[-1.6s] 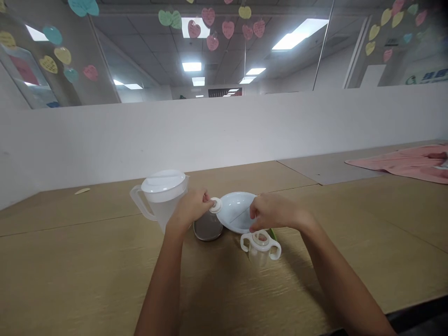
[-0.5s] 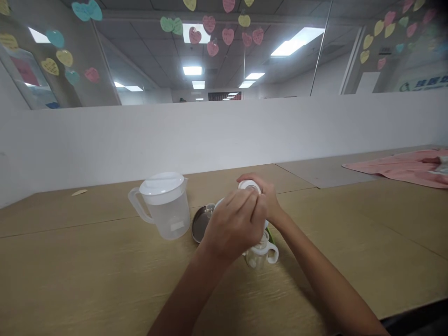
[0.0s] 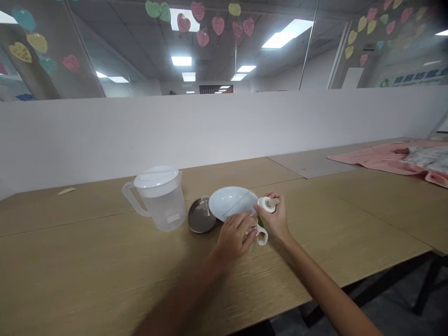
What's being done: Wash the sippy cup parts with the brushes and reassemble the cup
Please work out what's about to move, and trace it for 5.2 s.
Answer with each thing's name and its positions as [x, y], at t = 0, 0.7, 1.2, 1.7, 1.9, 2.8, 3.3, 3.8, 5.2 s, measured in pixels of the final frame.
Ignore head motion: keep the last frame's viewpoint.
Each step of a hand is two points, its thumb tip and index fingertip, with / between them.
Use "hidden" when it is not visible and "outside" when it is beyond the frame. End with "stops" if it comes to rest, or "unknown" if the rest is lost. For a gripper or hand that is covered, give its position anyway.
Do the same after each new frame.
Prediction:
clear sippy cup with white handles: [254, 236] [245, 236] [243, 239] [241, 238] [234, 238] stops
white screw collar ring: [267, 204] [252, 225] [247, 226] [245, 224] [238, 224] [232, 222] stops
silicone nipple with weighted straw: [273, 202] [254, 216] [247, 218] [244, 217] [237, 217] [232, 214] stops
left hand: [257, 233]/[259, 221] [246, 234]/[237, 217] [247, 243]/[241, 219] [247, 244]/[239, 217] [238, 243]/[233, 219] [233, 243]/[226, 220] [233, 243]/[226, 220] [234, 242]/[228, 221] [234, 243]/[221, 213]
right hand: [256, 205]/[269, 199] [248, 226]/[248, 215] [245, 231]/[246, 215] [249, 229]/[245, 211] [238, 231]/[241, 217] [234, 211]/[228, 215] [238, 219]/[234, 214] [235, 226]/[237, 211] [238, 225]/[231, 212]

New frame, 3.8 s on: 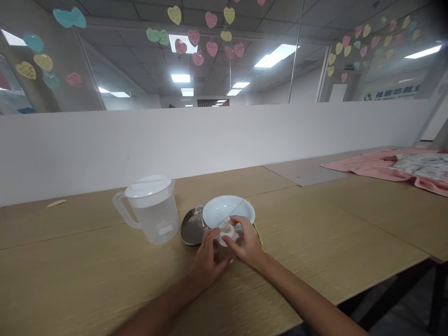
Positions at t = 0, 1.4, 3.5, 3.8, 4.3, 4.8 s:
clear dome cap: [198, 217] [198, 217] [195, 216] [228, 222] [226, 231] [225, 230]
left hand: [229, 255]/[222, 232] [229, 256]/[215, 224] [199, 214]/[196, 193] [232, 229]/[226, 201] [228, 239]/[226, 221] [228, 238]/[226, 221]

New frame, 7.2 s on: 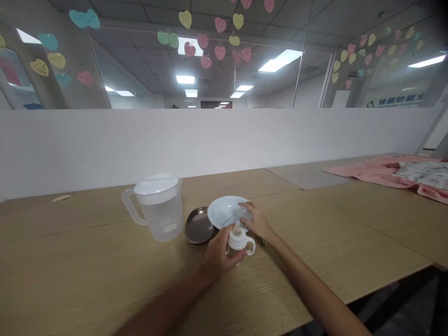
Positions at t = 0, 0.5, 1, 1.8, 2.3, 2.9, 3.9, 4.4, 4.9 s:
white screw collar ring: [238, 237] [238, 238] [237, 236] [241, 238] [242, 237] [244, 236] [252, 200] [245, 209] [250, 217]
silicone nipple with weighted straw: [237, 229] [237, 228] [237, 228] [241, 230] [242, 231] [244, 227] [256, 196] [245, 206] [248, 215]
clear dome cap: [244, 213] [235, 219] stops
left hand: [244, 252]/[236, 226] [243, 252]/[236, 226] [244, 252]/[234, 225] [243, 253]/[231, 233] [248, 255]/[235, 232] [250, 255]/[236, 230] [248, 255]/[237, 233] [248, 256]/[238, 233] [254, 232]/[249, 206]
right hand: [241, 217]/[239, 204] [240, 210]/[238, 217] [231, 246]/[227, 230] [244, 251]/[232, 234] [250, 233]/[236, 212] [255, 249]/[233, 228] [251, 202]/[248, 200] [241, 214]/[242, 205] [244, 222]/[249, 206]

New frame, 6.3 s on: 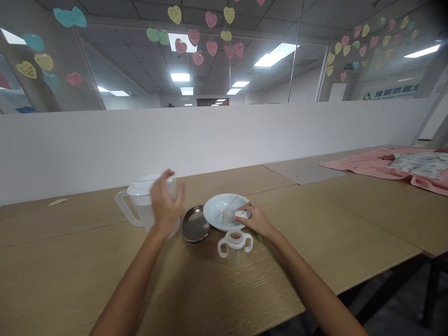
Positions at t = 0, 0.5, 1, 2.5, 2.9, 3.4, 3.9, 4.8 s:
white screw collar ring: [242, 216] [231, 221] stops
translucent pitcher with white lid: [152, 205] [152, 205] hidden [171, 202] [189, 210] [191, 215] [192, 215] [169, 208]
left hand: [183, 186]/[173, 175] [108, 190]/[117, 190] unknown
right hand: [236, 217]/[238, 211] [237, 215]/[237, 218] [239, 211]/[239, 215] [250, 205]/[248, 204] stops

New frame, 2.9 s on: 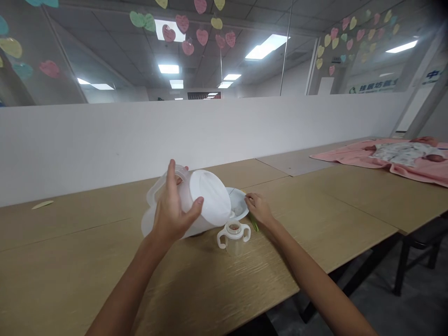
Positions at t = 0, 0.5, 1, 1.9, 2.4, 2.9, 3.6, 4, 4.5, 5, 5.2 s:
silicone nipple with weighted straw: [223, 209] [223, 209] [223, 209] [223, 209] [223, 209] [223, 209] hidden hidden [222, 191] [227, 180] [227, 180]
translucent pitcher with white lid: [189, 203] [191, 209] [191, 209] [167, 204] [158, 206] [151, 207] stops
yellow sponge brush with green handle: [255, 225] [255, 225] [255, 225] [255, 225] [255, 225] [255, 225] [255, 225] [252, 202] [252, 203] [262, 177] [246, 183]
left hand: [202, 198]/[172, 160] [219, 213]/[196, 168] [220, 215]/[194, 168] [166, 182]/[129, 170] unknown
right hand: [247, 199]/[245, 198] [247, 199]/[245, 198] [247, 199]/[245, 198] [247, 200]/[245, 199] [247, 201]/[245, 199] [256, 200]/[255, 203] [248, 211]/[249, 214] [248, 217]/[247, 216] [245, 205]/[249, 208] [262, 190]/[258, 186] [250, 195]/[246, 191]

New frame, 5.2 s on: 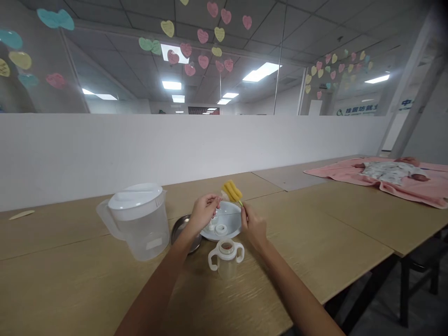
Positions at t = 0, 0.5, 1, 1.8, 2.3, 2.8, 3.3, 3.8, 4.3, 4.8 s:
silicone nipple with weighted straw: [222, 195] [206, 186] [205, 188] [184, 233] [181, 227] stops
clear dome cap: [212, 225] [212, 225] [212, 225] [212, 225] [216, 224] [219, 224] [212, 202] [206, 210] [210, 206] [217, 202]
yellow sponge brush with green handle: [239, 201] [228, 205] [225, 214] [235, 207] [236, 203] [234, 202] [232, 203] [228, 206] stops
left hand: [223, 197]/[222, 202] [208, 189]/[210, 191] [203, 190]/[207, 193] [192, 208]/[190, 211] [221, 227]/[218, 223] [227, 229]/[224, 228] [215, 211]/[216, 195] [203, 230]/[210, 193] [209, 198]/[209, 191] [215, 198]/[216, 192]
right hand: [245, 211]/[241, 206] [237, 217]/[232, 206] [238, 219]/[232, 212] [249, 216]/[244, 212] [250, 217]/[247, 202] [249, 219]/[242, 208] [248, 218]/[241, 207] [247, 214]/[240, 211] [247, 213]/[240, 210] [245, 215]/[238, 208]

